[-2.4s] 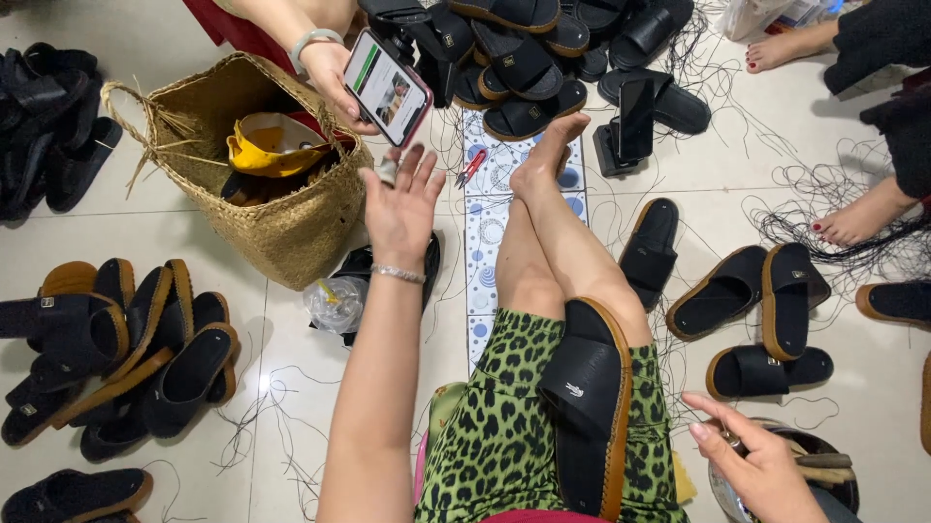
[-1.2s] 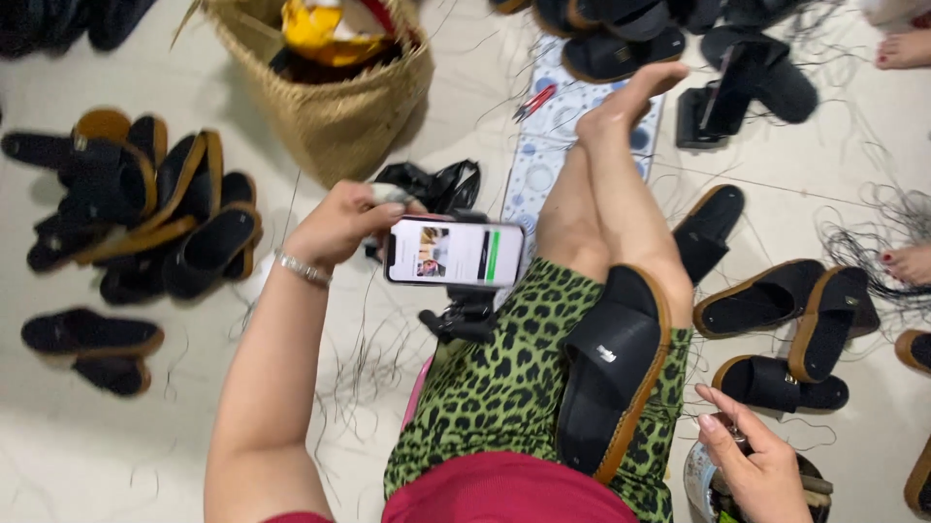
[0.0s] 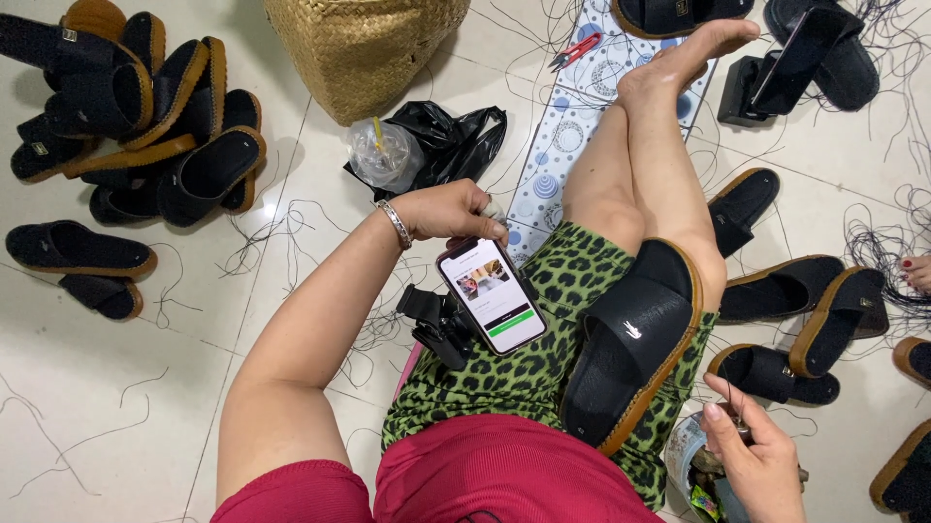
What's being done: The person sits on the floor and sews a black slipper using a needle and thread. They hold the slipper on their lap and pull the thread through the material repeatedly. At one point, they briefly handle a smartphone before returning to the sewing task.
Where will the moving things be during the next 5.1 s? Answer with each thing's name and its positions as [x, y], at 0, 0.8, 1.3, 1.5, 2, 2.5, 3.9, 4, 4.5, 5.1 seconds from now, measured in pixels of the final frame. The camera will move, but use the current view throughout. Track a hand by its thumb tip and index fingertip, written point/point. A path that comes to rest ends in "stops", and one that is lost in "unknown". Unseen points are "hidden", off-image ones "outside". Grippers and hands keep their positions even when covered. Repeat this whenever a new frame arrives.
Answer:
smartphone with black strap mount: [489, 296] [489, 298] [486, 291] [485, 297] [484, 279] [481, 220] outside outside outside outside
black slipper with tan sole and white logo: [633, 346] [633, 346] [633, 346] [633, 346] [633, 346] [625, 322] [623, 324] [622, 327] [617, 326] [604, 334]
left hand: [503, 235]/[501, 245] [503, 237]/[498, 244] [495, 214]/[463, 215] [496, 222]/[475, 227] [484, 209]/[485, 220] [452, 144]/[461, 142] outside outside outside outside
right hand: [712, 406]/[710, 379] [707, 403]/[703, 378] [811, 383]/[812, 359] [626, 365]/[620, 330] [601, 360]/[589, 326] [660, 358]/[651, 332] [665, 348]/[655, 331] [664, 347]/[653, 330] [662, 345]/[653, 330] [656, 343]/[646, 332]

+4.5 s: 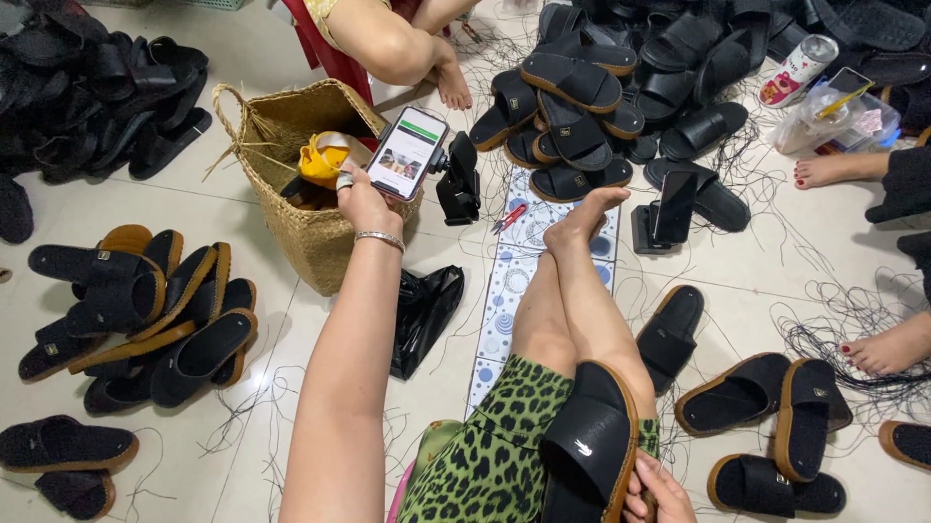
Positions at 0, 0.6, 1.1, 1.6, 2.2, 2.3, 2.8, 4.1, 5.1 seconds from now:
smartphone with black strap mount: [407, 153] [404, 158] [415, 176] [411, 174] [401, 158] [401, 164] [360, 149] outside outside
black slipper with tan sole and white logo: [592, 447] [583, 458] [587, 460] [590, 454] [593, 457] [593, 470] [575, 499] [575, 499] [616, 462]
wooden-handled sewing awl: hidden hidden [641, 512] [643, 510] [648, 511] outside outside hidden hidden
left hand: [354, 166]/[356, 166] [349, 163]/[358, 170] [366, 180]/[367, 188] [359, 178]/[365, 189] [351, 168]/[356, 175] [352, 176]/[357, 182] [334, 163]/[347, 157] [372, 381]/[372, 370] outside
right hand: [641, 462]/[630, 447] [633, 460]/[622, 451] [636, 456]/[633, 457] [637, 452]/[631, 445] [642, 457]/[639, 454] [643, 470]/[639, 469] [697, 516]/[685, 500] outside [616, 468]/[644, 413]

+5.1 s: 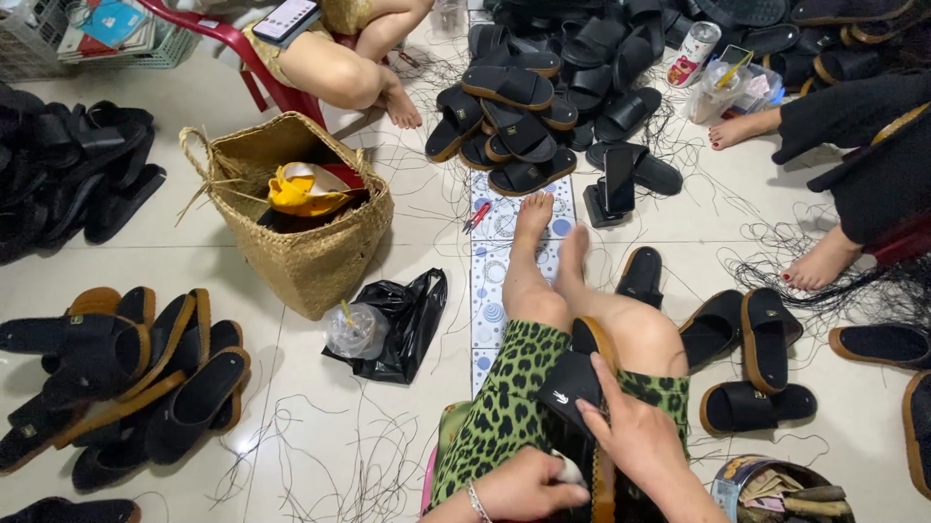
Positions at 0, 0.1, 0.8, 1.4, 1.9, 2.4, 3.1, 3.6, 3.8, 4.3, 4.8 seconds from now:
wooden-handled sewing awl: hidden hidden hidden [670, 442] [648, 425] [628, 408] [639, 402] [650, 396] [650, 396] [650, 396] hidden
left hand: [583, 496]/[556, 497] [596, 518]/[555, 513] [541, 450]/[526, 409] outside [504, 432]/[483, 375] [581, 477]/[590, 379] [588, 462]/[597, 366] [507, 393]/[509, 382] [503, 385]/[508, 377] [523, 416]/[528, 407] [572, 380]/[564, 366]
right hand: [580, 413]/[595, 359] [580, 416]/[595, 360] [631, 458]/[636, 423] [663, 404]/[658, 434] [668, 444]/[649, 400] [640, 442]/[604, 405] [603, 398]/[598, 393] [598, 480]/[579, 449] [600, 480]/[578, 446] [615, 434]/[606, 414] [617, 419]/[624, 414]

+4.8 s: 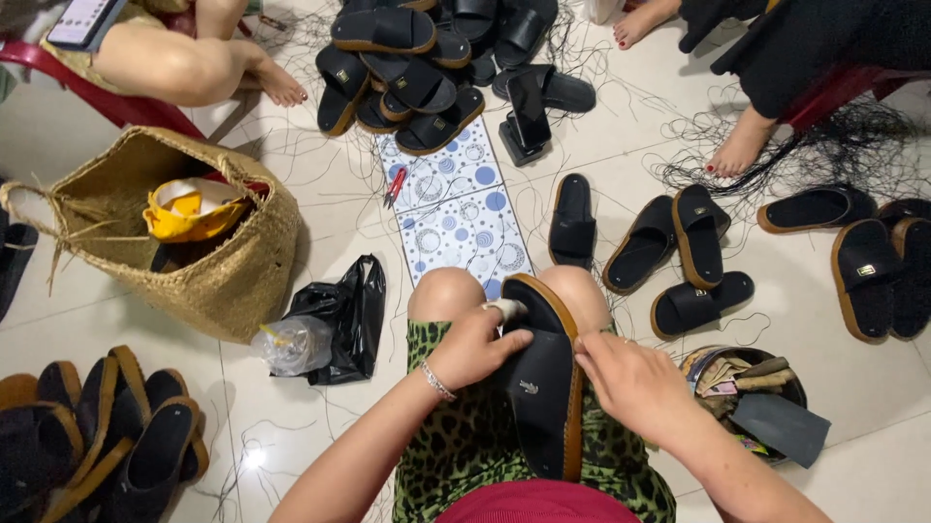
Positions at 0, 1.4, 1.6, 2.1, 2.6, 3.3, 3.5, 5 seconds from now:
black slipper with tan sole and white logo: [543, 378] [530, 365] [530, 362] [532, 381] [523, 364] [529, 329] stops
wooden-handled sewing awl: hidden hidden hidden [574, 365] [667, 398] [622, 345] [623, 344] hidden
black sewing thread: hidden hidden hidden [570, 373] [627, 393] [468, 309] [474, 304] [469, 273]
left hand: [528, 335]/[518, 320] [500, 356]/[499, 349] [508, 369]/[516, 369] [535, 370]/[568, 334] [531, 362]/[520, 361] [440, 293]/[440, 279] [443, 303]/[435, 290] [403, 190]/[409, 174]
right hand: [580, 360]/[586, 353] [580, 375]/[577, 368] [585, 388]/[578, 373] [580, 391]/[581, 368] [681, 428]/[651, 382] [600, 355]/[595, 369] [597, 358]/[594, 361] [583, 404]/[572, 395]

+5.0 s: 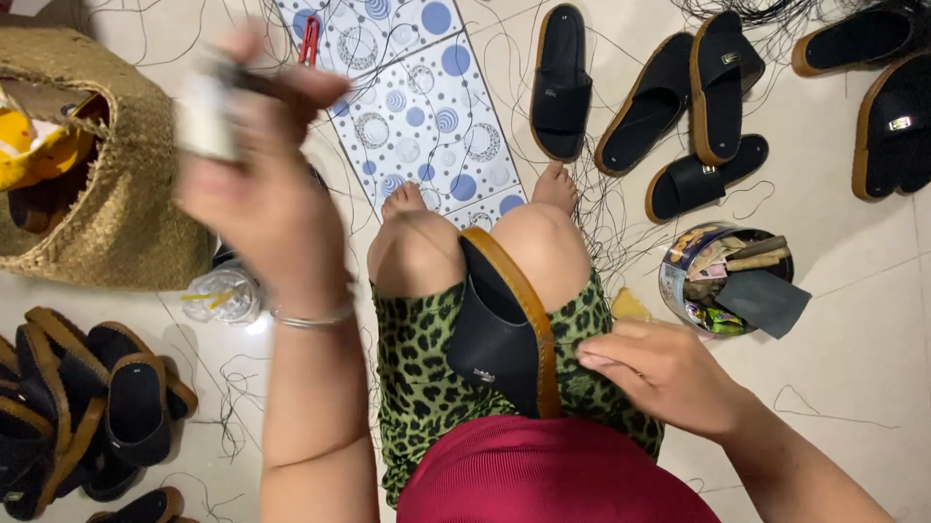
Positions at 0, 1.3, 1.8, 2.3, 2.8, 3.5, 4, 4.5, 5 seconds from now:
black slipper with tan sole and white logo: [505, 327] [509, 326] [523, 328] [518, 323] [514, 320] [523, 324] [533, 328] [518, 325] [514, 320]
wooden-handled sewing awl: hidden [557, 296] [582, 338] [704, 313] [615, 334] [586, 338] [589, 344] [688, 372] [657, 370]
black sewing thread: [415, 225] hidden [533, 322] [477, 317] [427, 313] [495, 309] [538, 307] [490, 297] [466, 286]
left hand: [250, 99]/[258, 52] [539, 272]/[502, 253] [508, 343]/[517, 335] [481, 301]/[484, 282] [373, 279]/[367, 276] [474, 301]/[469, 312] [527, 314]/[531, 293] [483, 289]/[475, 253] [429, 278]/[425, 256]
right hand: [586, 365]/[572, 352] [550, 318]/[560, 303] [569, 342]/[571, 314] [726, 367]/[681, 318] [620, 355]/[573, 320] [577, 339]/[574, 316] [575, 342]/[578, 320] [643, 364]/[644, 371] [685, 289]/[676, 274]

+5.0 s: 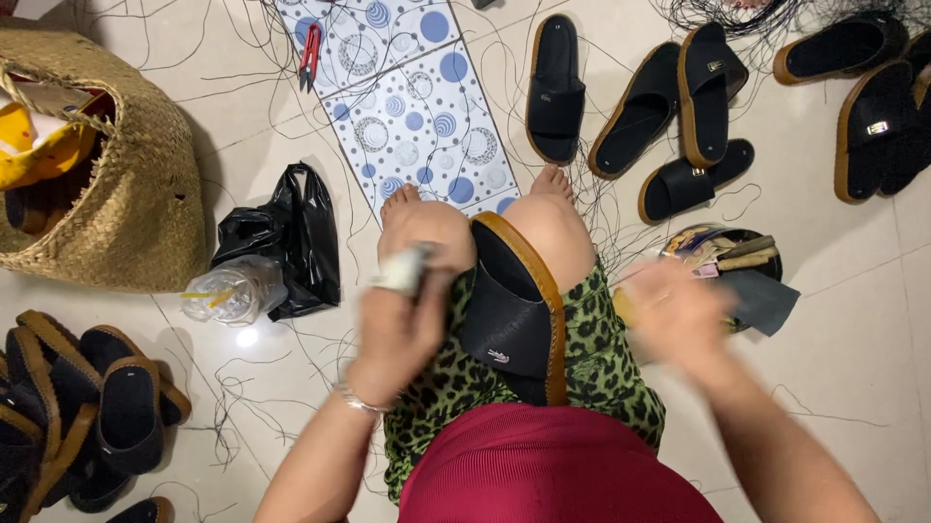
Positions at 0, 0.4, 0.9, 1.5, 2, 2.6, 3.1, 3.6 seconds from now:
black slipper with tan sole and white logo: [515, 311] [513, 315] [507, 329] [497, 321] [507, 327] [512, 313] [515, 317] [505, 311]
wooden-handled sewing awl: [655, 355] [629, 353] [595, 350] [603, 337] [609, 330] [552, 314] [560, 341] [674, 354]
black sewing thread: [465, 283] [484, 301] [519, 333] [397, 265] hidden hidden hidden [468, 289]
left hand: [432, 271]/[429, 249] [467, 318]/[437, 319] [508, 327]/[461, 318] [354, 274]/[336, 248] [534, 289]/[507, 276] [496, 331]/[488, 331] [510, 344]/[507, 346] [438, 290]/[437, 273]
right hand: [677, 286]/[668, 272] [793, 224]/[765, 224] [615, 342]/[587, 380] [619, 338]/[589, 298] [624, 355]/[570, 311] [560, 331]/[569, 322] [573, 353]/[561, 321] [641, 366]/[643, 391]

